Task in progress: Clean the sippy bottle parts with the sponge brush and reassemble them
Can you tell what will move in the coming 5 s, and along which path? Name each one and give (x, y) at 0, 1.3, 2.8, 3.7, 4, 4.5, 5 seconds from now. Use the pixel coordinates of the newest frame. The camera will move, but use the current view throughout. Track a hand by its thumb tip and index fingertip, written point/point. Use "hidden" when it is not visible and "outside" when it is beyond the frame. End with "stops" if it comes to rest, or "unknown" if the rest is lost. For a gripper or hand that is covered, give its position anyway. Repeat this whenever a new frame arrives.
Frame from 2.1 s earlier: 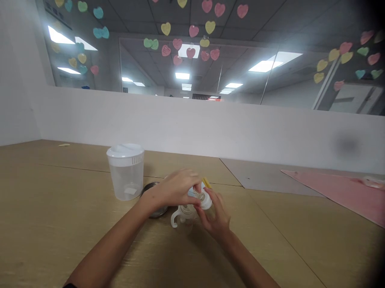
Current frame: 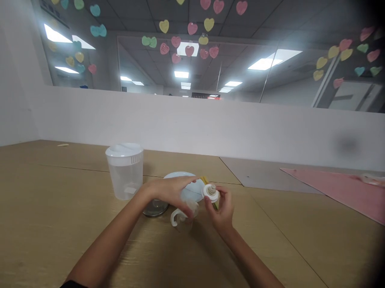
white screw collar ring: (211, 194) (191, 204) (189, 202) stops
clear silicone nipple with straw: (212, 189) (193, 200) (189, 197) stops
left hand: (193, 215)/(202, 178) (180, 215)/(201, 190) (179, 216)/(199, 191) (180, 217)/(199, 190) (180, 217)/(201, 194) (180, 219)/(199, 200) (180, 218)/(198, 200)
right hand: (207, 197)/(214, 189) (190, 209)/(193, 196) (189, 206)/(192, 198) (197, 198)/(189, 196) (195, 199)/(190, 198) (187, 204)/(192, 197) (195, 202)/(185, 200)

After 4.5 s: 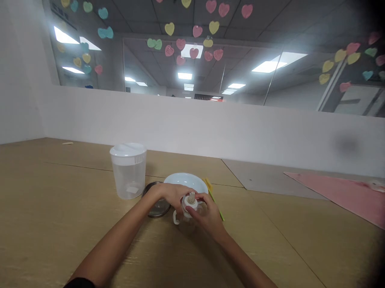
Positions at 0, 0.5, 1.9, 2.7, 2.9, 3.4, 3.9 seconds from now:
left hand: (182, 220)/(201, 202) (182, 219)/(200, 201) (180, 217)/(197, 198) (184, 216)/(192, 206) (183, 218)/(189, 206) (183, 219)/(192, 207) (184, 218)/(197, 203)
right hand: (189, 205)/(194, 199) (197, 203)/(187, 201) (192, 222)/(183, 214) (197, 196)/(195, 188) (196, 196)/(192, 189) (197, 195)/(194, 191) (200, 196)/(195, 194)

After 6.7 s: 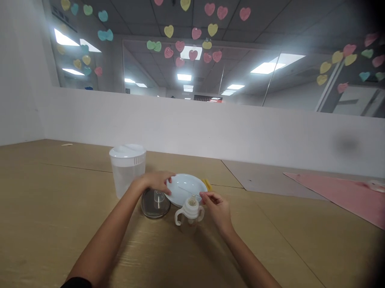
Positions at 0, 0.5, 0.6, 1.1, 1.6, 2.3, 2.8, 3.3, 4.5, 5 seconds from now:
clear dome bottle cap: (158, 197) (157, 192) (157, 191) (157, 186) (185, 183) (193, 196) (195, 201) (195, 201) (192, 198) (193, 202)
right hand: (201, 191)/(199, 196) (196, 198)/(192, 189) (195, 198)/(191, 191) (195, 197)/(194, 196) (196, 197)/(196, 198) (195, 202)/(197, 187) (188, 208)/(193, 190) (187, 207)/(192, 192) (183, 212)/(195, 188) (184, 211)/(193, 188)

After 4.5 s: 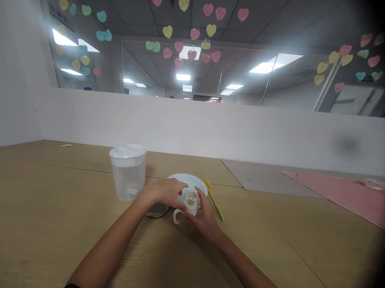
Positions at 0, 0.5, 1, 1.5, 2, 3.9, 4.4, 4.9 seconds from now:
clear dome bottle cap: (192, 198) (193, 201) (194, 201) (188, 180) (182, 188) hidden hidden hidden
left hand: (187, 210)/(188, 192) (192, 210)/(199, 199) (190, 209)/(194, 200) (196, 187)/(189, 180) (179, 195)/(180, 186) unknown

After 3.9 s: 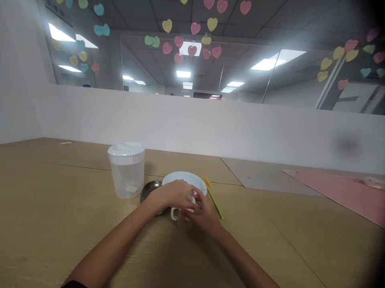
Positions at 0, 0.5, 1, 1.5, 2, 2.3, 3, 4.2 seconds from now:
white screw collar ring: hidden (191, 203) (190, 201) (190, 189) (185, 169) (179, 173) (181, 184) (179, 184)
clear silicone nipple with straw: hidden hidden (190, 196) (190, 184) (183, 166) (178, 172) (181, 183) (180, 182)

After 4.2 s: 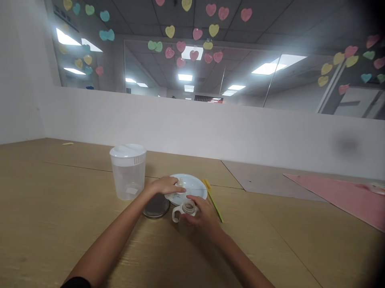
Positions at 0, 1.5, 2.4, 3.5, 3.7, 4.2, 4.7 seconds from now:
white screw collar ring: (179, 186) (195, 187) (201, 199) (180, 188) (177, 193) stops
clear silicone nipple with straw: (180, 184) (196, 187) (207, 198) (206, 196) (201, 195) (192, 195) (192, 195)
left hand: (185, 192)/(177, 191) (196, 192)/(196, 183) (203, 207)/(198, 197) (183, 190)/(178, 184) (179, 194)/(174, 192) (175, 175)/(173, 165) unknown
right hand: (183, 214)/(186, 198) (197, 199)/(198, 189) (207, 198)/(202, 198) (202, 196)/(203, 191) (201, 198)/(200, 190) (199, 196)/(198, 189) (198, 196)/(196, 192)

